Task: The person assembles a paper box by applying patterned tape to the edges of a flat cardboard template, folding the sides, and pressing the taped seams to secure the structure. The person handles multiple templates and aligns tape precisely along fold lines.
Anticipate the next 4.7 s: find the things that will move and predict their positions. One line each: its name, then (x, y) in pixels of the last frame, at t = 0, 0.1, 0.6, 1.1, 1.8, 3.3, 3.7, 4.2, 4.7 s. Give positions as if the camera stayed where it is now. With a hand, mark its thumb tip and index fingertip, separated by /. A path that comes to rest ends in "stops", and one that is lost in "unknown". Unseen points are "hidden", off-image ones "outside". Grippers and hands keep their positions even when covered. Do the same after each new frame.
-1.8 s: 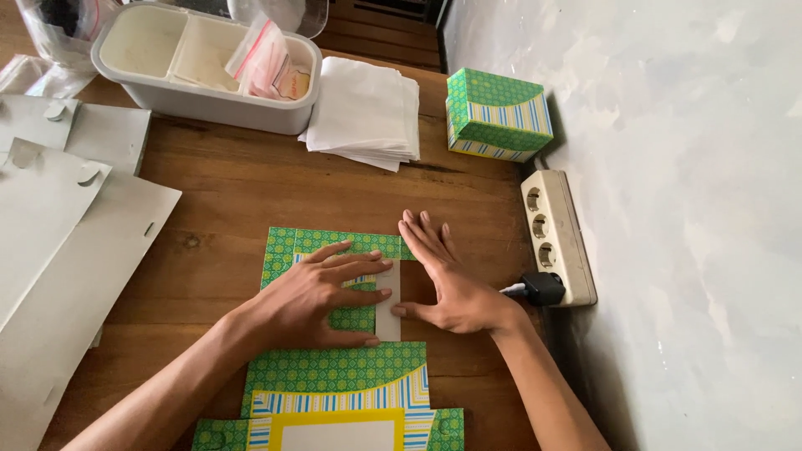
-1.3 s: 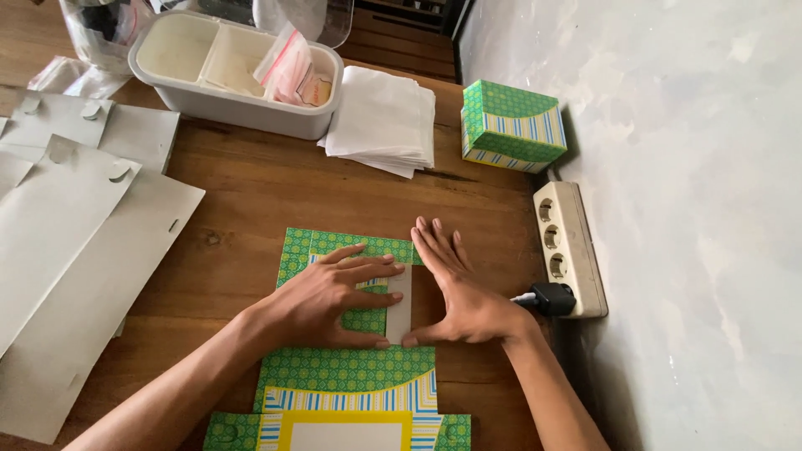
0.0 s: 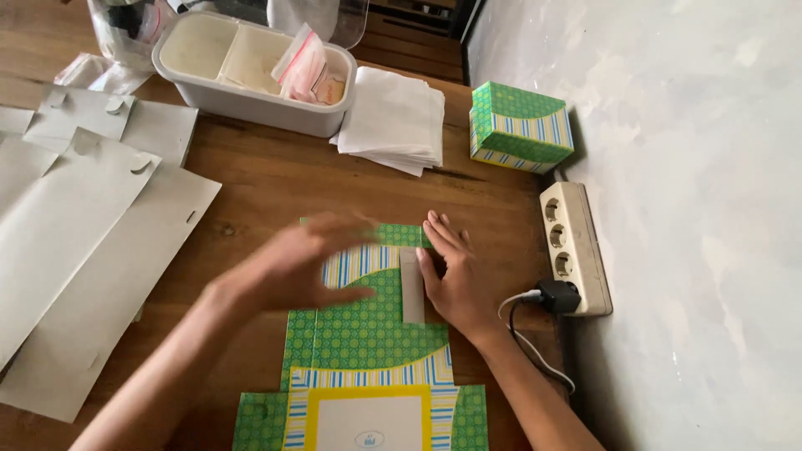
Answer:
green patterned cardboard box template: (368, 347) (369, 349) (368, 350) (364, 353) (366, 356) (383, 372) stops
left hand: (371, 300)/(378, 247) (345, 294)/(344, 216) (323, 302)/(302, 224) (331, 283)/(310, 222) (322, 261)/(310, 233) (354, 295)/(356, 226) (352, 277)/(353, 223) (352, 280)/(354, 222) (345, 339)/(359, 232)
right hand: (417, 254)/(422, 224) (417, 252)/(422, 224) (377, 285)/(375, 253) (363, 299)/(351, 266) (365, 298)/(353, 265) (367, 316)/(366, 305) (345, 343)/(357, 319) (347, 343)/(358, 315) (345, 340)/(351, 289)

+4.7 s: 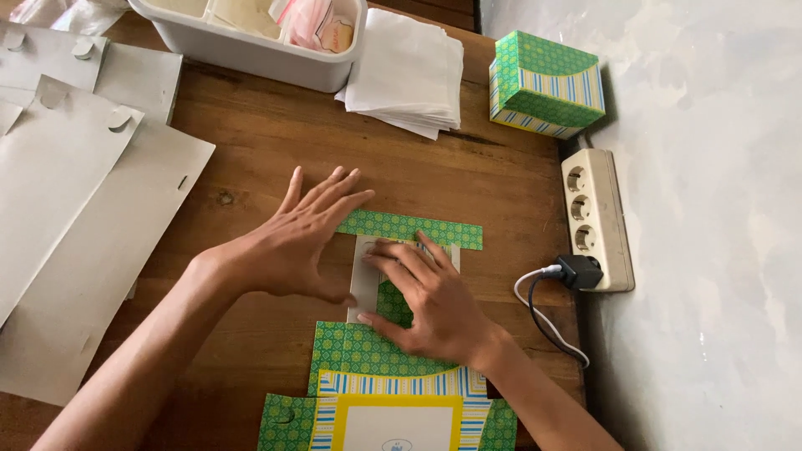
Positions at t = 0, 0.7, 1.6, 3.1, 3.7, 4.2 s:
left hand: (357, 315)/(369, 200) (360, 267)/(371, 176) (361, 248)/(369, 182) (354, 306)/(381, 204) (361, 249)/(376, 195) (360, 247)/(381, 199)

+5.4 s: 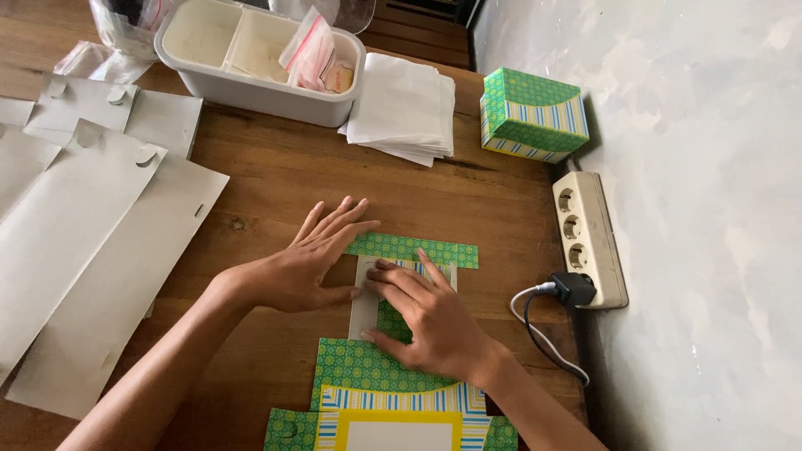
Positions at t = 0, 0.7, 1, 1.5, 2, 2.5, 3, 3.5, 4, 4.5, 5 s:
green patterned cardboard box template: (400, 365) (399, 366) (398, 367) (391, 359) (306, 361) (354, 372) (397, 337) (388, 318) (358, 304) (357, 305) (373, 330)
left hand: (361, 293)/(381, 225) (348, 275)/(387, 263) (345, 289)/(367, 258) (333, 263)/(343, 253) (310, 223)/(306, 210) (394, 270)/(379, 203) (326, 201)/(357, 204) (370, 231)/(380, 229) (326, 211)/(321, 197) (336, 238)/(350, 232) (343, 251)/(348, 227)
right hand: (361, 337)/(365, 283) (377, 319)/(374, 277) (422, 292)/(428, 299) (430, 267)/(435, 268) (379, 320)/(355, 280) (451, 275)/(390, 274) (452, 231)/(440, 231) (438, 214)/(465, 259) (439, 230)/(450, 258) (432, 246)/(429, 228) (424, 260)/(414, 244)

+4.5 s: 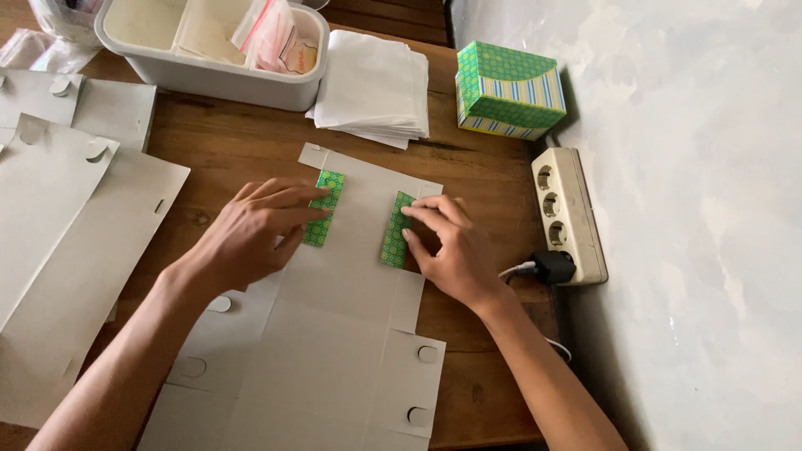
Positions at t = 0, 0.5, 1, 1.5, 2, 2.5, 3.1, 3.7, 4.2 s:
green patterned cardboard box template: (332, 294) (350, 318) (344, 329) (346, 332) (345, 328) (344, 330) (335, 325) (320, 310) (321, 309)
left hand: (306, 226)/(321, 219) (314, 240)/(319, 214) (312, 271)/(322, 202) (302, 228)/(324, 204) (300, 289)/(325, 196) (312, 276)/(324, 192) (388, 347)/(392, 266) (364, 341)/(363, 232) (365, 343)/(369, 241)
right hand: (407, 230)/(404, 212) (399, 245)/(389, 229) (394, 249)/(390, 235) (401, 232)/(396, 217) (398, 279)/(399, 204) (405, 247)/(400, 207) (416, 237)/(415, 245) (405, 255)/(406, 260) (403, 266)/(404, 287)

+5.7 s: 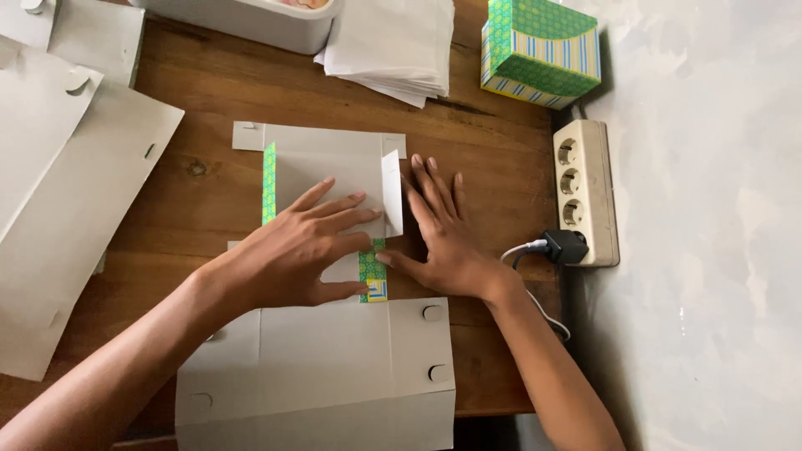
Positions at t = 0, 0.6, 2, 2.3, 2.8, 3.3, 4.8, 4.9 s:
right hand: (377, 256)/(401, 169) (374, 302)/(403, 167) (376, 267)/(402, 171) (374, 293)/(401, 168) (375, 260)/(398, 173) (372, 237)/(397, 176) stops

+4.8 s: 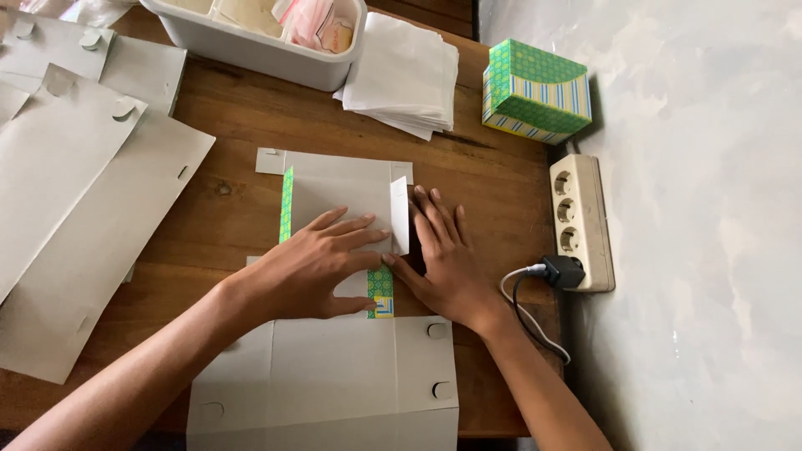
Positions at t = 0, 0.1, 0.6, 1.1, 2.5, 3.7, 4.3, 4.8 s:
green patterned cardboard box template: (335, 291) (334, 291) (335, 290) (335, 292) (336, 284) (372, 309) stops
left hand: (373, 307)/(383, 269) (375, 308)/(383, 270) (373, 308)/(383, 269) (374, 307)/(384, 268) (268, 282)/(246, 259) (308, 294)/(299, 284) (330, 284)/(307, 269) (319, 283)/(307, 265)
right hand: (382, 256)/(406, 202) (382, 260)/(406, 203) (383, 306)/(405, 205) (382, 318)/(402, 207) (387, 278)/(420, 190) (356, 294)/(347, 299) (347, 309)/(345, 303) (344, 307)/(343, 305)

